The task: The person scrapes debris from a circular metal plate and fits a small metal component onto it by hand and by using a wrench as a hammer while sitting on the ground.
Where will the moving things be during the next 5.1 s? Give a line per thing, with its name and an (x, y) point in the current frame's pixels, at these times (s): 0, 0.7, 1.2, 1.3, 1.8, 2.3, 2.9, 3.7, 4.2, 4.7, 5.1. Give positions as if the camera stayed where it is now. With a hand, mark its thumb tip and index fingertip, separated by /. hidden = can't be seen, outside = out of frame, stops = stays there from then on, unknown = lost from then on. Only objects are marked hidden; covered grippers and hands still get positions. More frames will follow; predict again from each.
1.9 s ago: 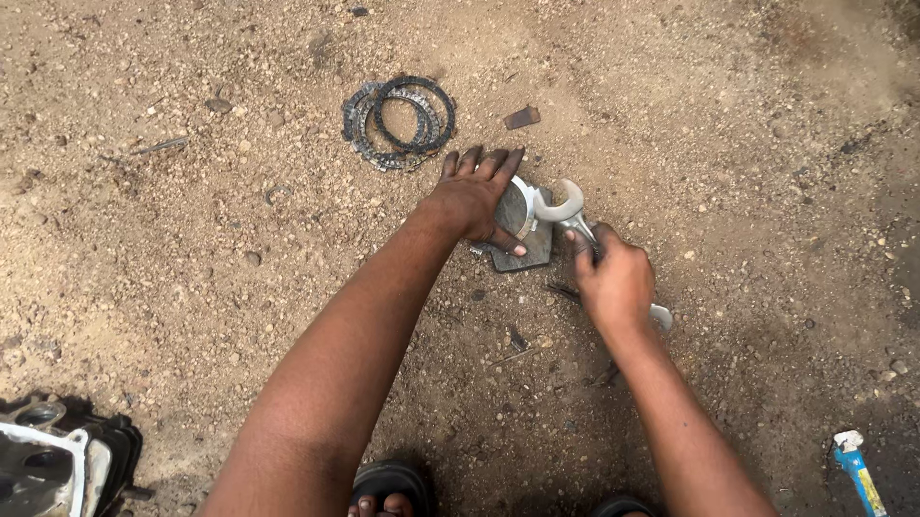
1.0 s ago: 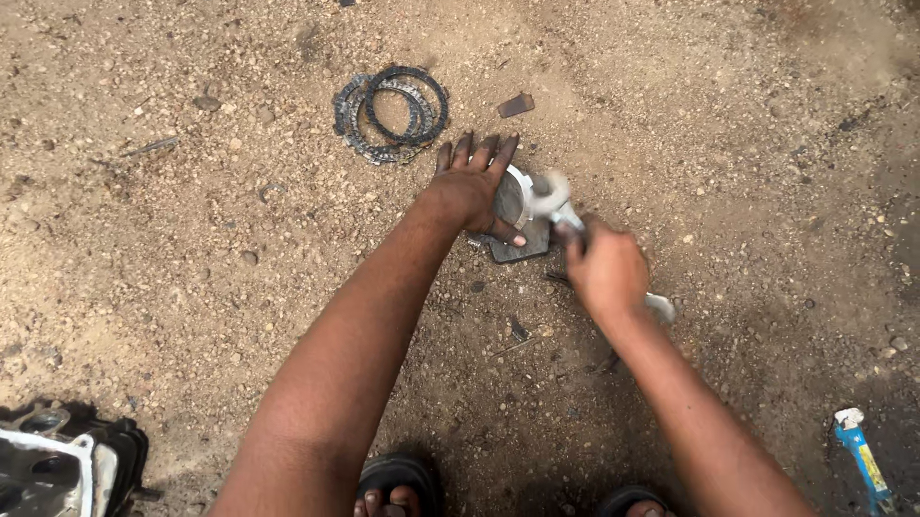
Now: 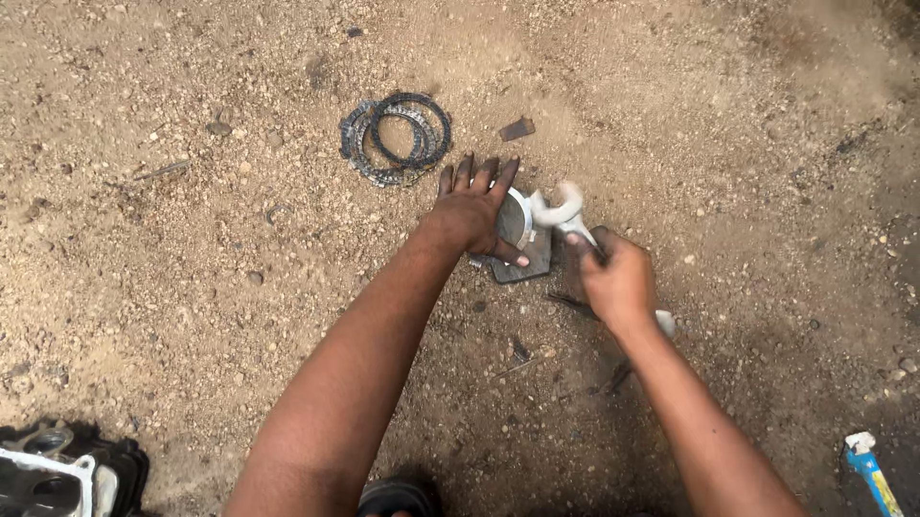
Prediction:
silver open-end wrench: (608, 266) (606, 264) (614, 235) (609, 246) (623, 242) (618, 221) (620, 240) (609, 238) (614, 251) (616, 242) (602, 265)
silver tabbed ring plate: (494, 225) (496, 216) (494, 218) (498, 219) (495, 221) (498, 207) stops
left hand: (521, 268)/(515, 152) (522, 262)/(515, 147) (520, 266)/(515, 150) (519, 267)/(514, 152) (521, 262)/(514, 148) (521, 264)/(515, 148) (525, 258)/(505, 152) (527, 259)/(496, 148) stops
right hand: (568, 239)/(583, 227) (568, 252)/(575, 236) (575, 235)/(583, 225) (574, 239)/(580, 232) (581, 234)/(589, 227) (580, 225)/(588, 217) (601, 222)/(602, 234) (583, 231)/(586, 234) (591, 241)/(589, 235) (588, 236)/(587, 233) (573, 243)/(575, 238)

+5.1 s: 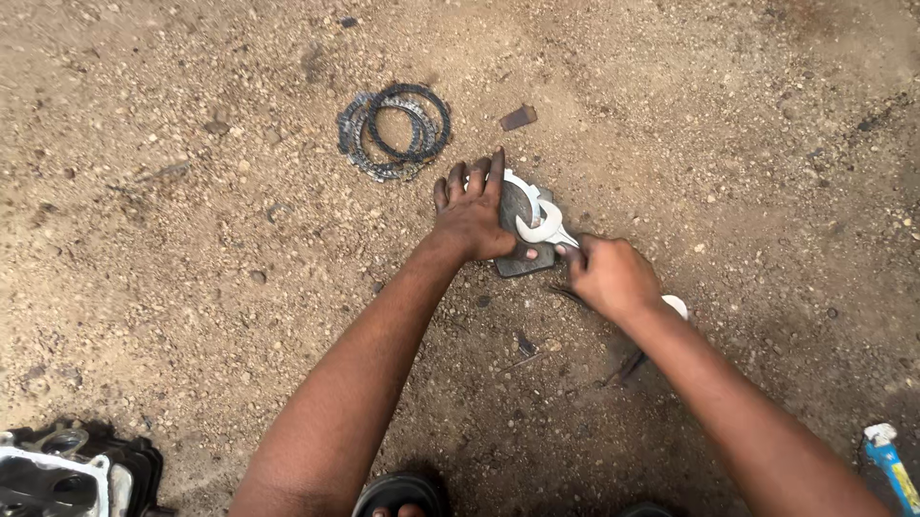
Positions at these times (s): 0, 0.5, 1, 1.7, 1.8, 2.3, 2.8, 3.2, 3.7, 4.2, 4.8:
silver open-end wrench: (605, 267) (611, 260) (614, 255) (606, 261) (610, 260) (604, 273) (623, 256) (612, 266) (615, 260) (624, 247) (609, 259)
right hand: (575, 245)/(577, 240) (583, 243)/(588, 242) (583, 248)/(589, 252) (575, 250)/(582, 247) (578, 248)/(579, 244) (576, 257)/(577, 260) (587, 249)/(586, 249) (583, 246)/(588, 250) (581, 251)/(584, 243) (585, 239)/(593, 242) (577, 249)/(578, 233)

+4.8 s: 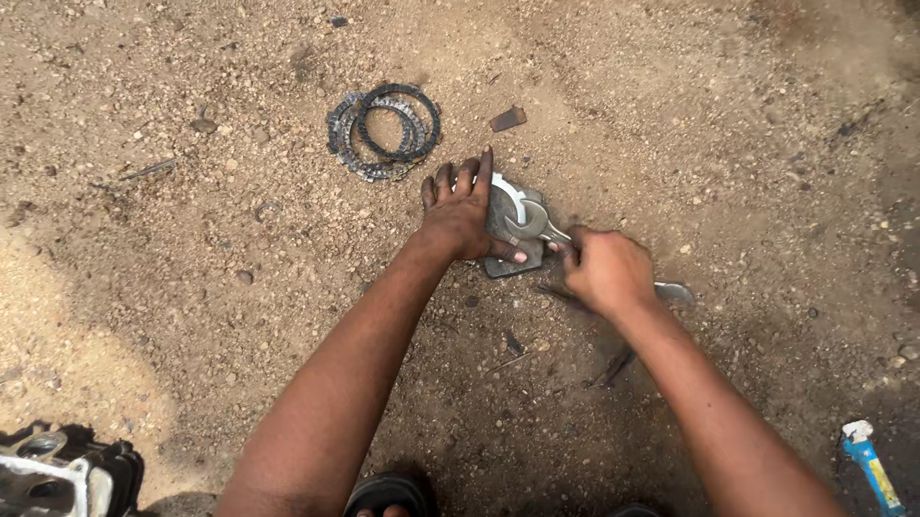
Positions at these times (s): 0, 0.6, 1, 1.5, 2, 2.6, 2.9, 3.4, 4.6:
silver open-end wrench: (601, 258) (624, 237) stops
small dark scraper blade: (562, 297) (562, 295) (529, 240) (527, 224) (511, 233) (506, 233) (504, 246) (502, 247) (511, 216)
left hand: (520, 271)/(484, 150) (516, 270)/(486, 151) (506, 277)/(490, 153) (507, 278)/(489, 153) (508, 279)/(495, 156) (504, 281)/(491, 157) (502, 282)/(490, 157) (501, 277)/(492, 158) (524, 245)/(503, 156)
right hand: (570, 249)/(571, 233) (567, 296)/(570, 281) (527, 252)/(523, 238) (529, 244)/(527, 236) (523, 248)/(523, 241) (516, 250)/(515, 244) (517, 260)/(515, 253) (516, 262)/(517, 251) (525, 223)/(532, 223)

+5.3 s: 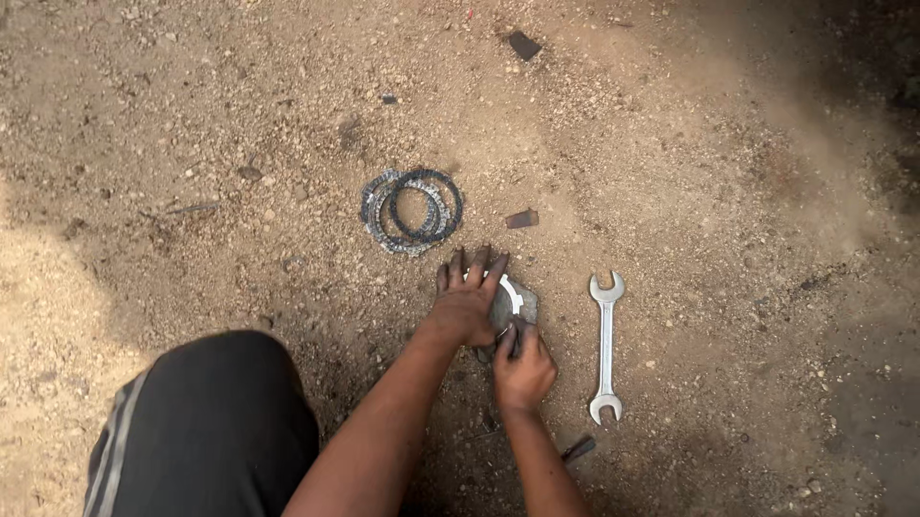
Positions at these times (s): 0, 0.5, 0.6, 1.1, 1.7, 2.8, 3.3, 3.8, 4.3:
silver tabbed ring plate: (487, 303) (493, 309) (493, 310) (499, 299) stops
small dark scraper blade: (515, 336) (532, 347) (543, 349) (529, 338) (539, 336) (539, 328) (530, 338) (542, 326) (542, 335)
left hand: (497, 337)/(503, 250) (501, 365)/(505, 248) (502, 364)/(505, 246) (516, 355)/(511, 253) stops
right hand: (514, 327)/(518, 321) (535, 343)/(535, 330) (541, 343)/(545, 332) (528, 339)/(528, 325) (532, 338)/(534, 333) (535, 337)/(537, 320) (527, 339)/(528, 333) (531, 336)/(530, 327) (535, 340)/(535, 332)

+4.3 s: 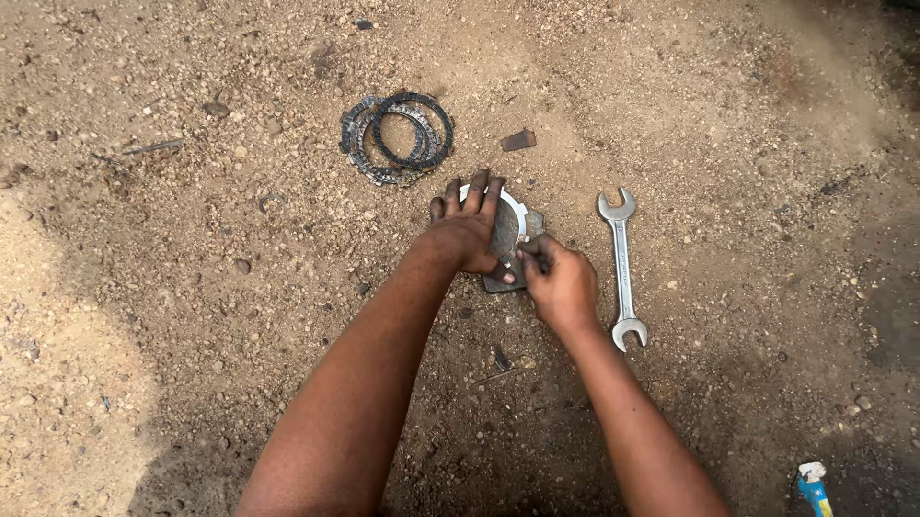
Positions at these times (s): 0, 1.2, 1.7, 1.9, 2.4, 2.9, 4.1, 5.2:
left hand: (504, 284)/(498, 172) (503, 284)/(501, 175) (510, 285)/(515, 183) (507, 284)/(519, 182) (511, 284)/(517, 186) stops
right hand: (524, 260)/(523, 254) (523, 259)/(520, 250) (519, 261)/(516, 247) (526, 261)/(522, 251) (522, 259)/(517, 253) (527, 251)/(522, 245) (530, 256)/(536, 243) (525, 282)/(522, 237)

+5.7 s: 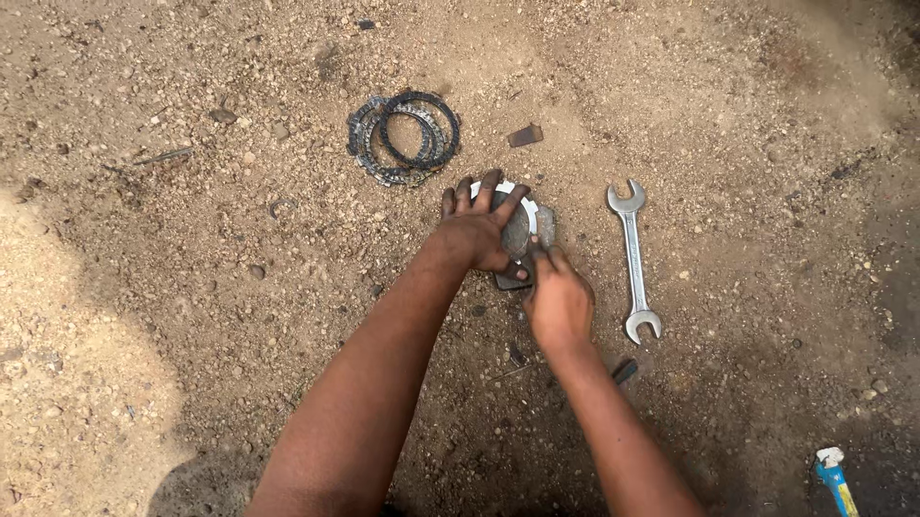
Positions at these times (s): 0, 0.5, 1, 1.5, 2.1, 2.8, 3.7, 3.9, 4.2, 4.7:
left hand: (523, 285)/(526, 187) (521, 286)/(527, 188) (520, 284)/(527, 186) (523, 274)/(526, 182) (523, 273)/(522, 188) (525, 268)/(519, 183) (519, 269)/(521, 181) (518, 264)/(522, 179) (520, 273)/(524, 187) (518, 272)/(525, 186)
right hand: (546, 287)/(538, 241) (544, 283)/(537, 239) (545, 283)/(541, 238) (547, 273)/(536, 235) (550, 265)/(536, 229) (536, 279)/(530, 247) (537, 255)/(530, 225) (537, 249)/(531, 224) stops

